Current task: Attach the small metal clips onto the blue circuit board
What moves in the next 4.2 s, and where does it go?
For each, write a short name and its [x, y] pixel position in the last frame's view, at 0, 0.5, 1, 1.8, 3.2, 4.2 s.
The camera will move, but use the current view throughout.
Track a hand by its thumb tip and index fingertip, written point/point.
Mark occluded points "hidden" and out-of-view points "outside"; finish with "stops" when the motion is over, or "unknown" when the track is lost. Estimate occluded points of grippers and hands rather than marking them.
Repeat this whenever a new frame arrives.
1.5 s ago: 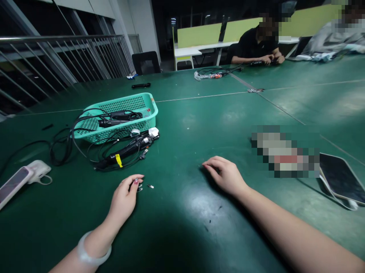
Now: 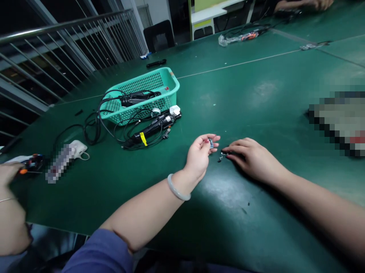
small blue circuit board: [210, 143] [209, 145] [216, 147] [215, 143] [226, 150] [230, 151]
small bent metal clip: hidden [227, 153] [225, 153] hidden [230, 150] [233, 147]
left hand: [209, 140]/[214, 138] [208, 144]/[214, 138] [218, 146]/[219, 140] [217, 144]/[214, 141] [233, 152]/[226, 144] [236, 157]/[233, 142]
right hand: [226, 155]/[221, 151] [231, 151]/[224, 149] [229, 151]/[228, 155] [222, 161]/[219, 160] [232, 149]/[228, 148] [232, 145]/[235, 150]

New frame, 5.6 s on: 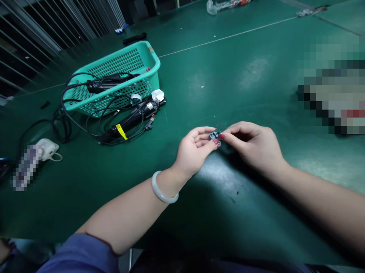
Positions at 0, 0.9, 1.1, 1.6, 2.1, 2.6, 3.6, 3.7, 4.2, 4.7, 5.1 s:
small blue circuit board: [215, 137] [216, 137] [216, 138] [214, 140] [211, 140] [197, 129] [212, 138] [213, 141] [214, 142] [206, 135] [208, 138]
left hand: [222, 141]/[214, 131] [221, 144]/[217, 131] [221, 145]/[217, 132] [223, 146]/[215, 136] [220, 144]/[211, 134] [202, 131]/[198, 123] [220, 146]/[209, 137] [222, 149]/[212, 139] [230, 152]/[212, 140] [213, 137]/[206, 131] [215, 141]/[209, 133]
right hand: [219, 134]/[221, 139] [220, 134]/[221, 137] [218, 135]/[220, 137] [218, 138]/[218, 139] [218, 138]/[213, 140] [215, 143]/[212, 144] [224, 134]/[223, 139] [222, 134]/[222, 140] [218, 137]/[216, 140] [219, 138]/[221, 137] [222, 137]/[221, 139]

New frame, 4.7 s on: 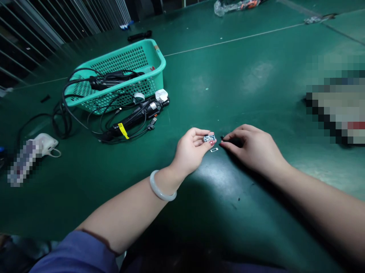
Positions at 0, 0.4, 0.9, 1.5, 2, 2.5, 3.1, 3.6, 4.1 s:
small blue circuit board: [209, 139] [211, 142] [215, 146] [216, 147] [208, 135] [215, 140] [217, 141] [214, 140] [210, 134]
left hand: [217, 141]/[209, 135] [219, 145]/[213, 137] [230, 155]/[216, 142] [234, 156]/[217, 143] [211, 133]/[207, 130] [228, 147]/[213, 137] [228, 148]/[213, 138] [226, 145]/[213, 137] [217, 135]/[206, 131]
right hand: [222, 143]/[224, 141] [226, 141]/[224, 144] [222, 143]/[220, 144] [221, 142]/[222, 146] [226, 137]/[221, 133] [229, 137]/[223, 140] [224, 139]/[219, 138] [224, 142]/[217, 140] [217, 149]/[213, 149]

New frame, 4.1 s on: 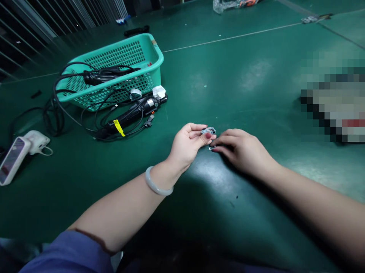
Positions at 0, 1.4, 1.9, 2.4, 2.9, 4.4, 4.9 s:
small blue circuit board: [208, 131] [217, 142] [217, 141] [194, 130] hidden [212, 128] [206, 130]
rectangular metal frame clip: [212, 148] [220, 141] hidden hidden hidden [221, 149] [221, 149]
left hand: [216, 132]/[204, 128] [230, 151]/[215, 139] [228, 148]/[215, 137] [195, 131]/[195, 125] [134, 157]/[137, 148] [219, 127]/[224, 124] [214, 134]/[216, 123]
right hand: [215, 147]/[211, 147] [229, 137]/[222, 142] [232, 135]/[221, 138] [233, 132]/[228, 135] [234, 132]/[226, 132] [232, 139]/[221, 137] [222, 142]/[216, 143]

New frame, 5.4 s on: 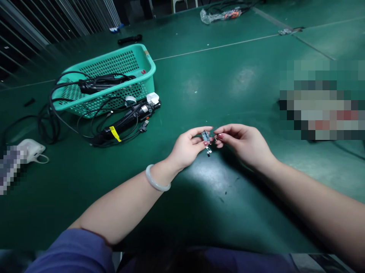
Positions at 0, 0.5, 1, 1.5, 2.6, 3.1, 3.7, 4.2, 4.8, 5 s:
small blue circuit board: [205, 136] [208, 137] [210, 139] [210, 141] [197, 131] [202, 134] [207, 139] [202, 129] [203, 134] [204, 135]
left hand: [212, 143]/[212, 129] [213, 141]/[214, 129] [213, 145]/[218, 130] [212, 148]/[220, 133] [202, 135]/[199, 126] [205, 135]/[205, 128] [219, 146]/[210, 134] [201, 130]/[203, 124] [209, 136]/[203, 129] [209, 137]/[204, 130]
right hand: [215, 133]/[214, 133] [212, 138]/[212, 138] [216, 138]/[213, 135] [218, 141]/[214, 137] [210, 150]/[208, 149] [216, 143]/[214, 145] [219, 138]/[207, 142] [216, 138]/[212, 138] [214, 138]/[214, 140] [213, 139]/[214, 142]

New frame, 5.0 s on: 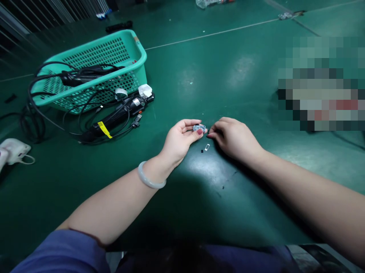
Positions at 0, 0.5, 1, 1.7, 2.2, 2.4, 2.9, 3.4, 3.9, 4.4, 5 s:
small blue circuit board: [200, 128] [201, 130] [202, 131] [203, 132] [204, 137] [204, 137] [196, 123] [199, 126] [202, 131] [204, 132] [202, 130]
tiny black plastic piece: [202, 151] [202, 151] [202, 151] [202, 151] [202, 151] [202, 151] [202, 151] [201, 151] [208, 131] stops
left hand: [205, 131]/[200, 123] [208, 132]/[201, 125] [209, 134]/[201, 126] [210, 138]/[202, 128] [214, 145]/[202, 134] [217, 146]/[201, 134] [200, 125]/[195, 121] [206, 129]/[198, 122] [214, 136]/[199, 127] [216, 139]/[201, 130] [211, 133]/[200, 127]
right hand: [210, 133]/[210, 136] [215, 131]/[215, 134] [215, 132]/[215, 134] [216, 129]/[215, 132] [212, 132]/[212, 135] [212, 134]/[212, 137] [213, 138]/[209, 138] [203, 149]/[203, 152] [214, 132]/[209, 132] stops

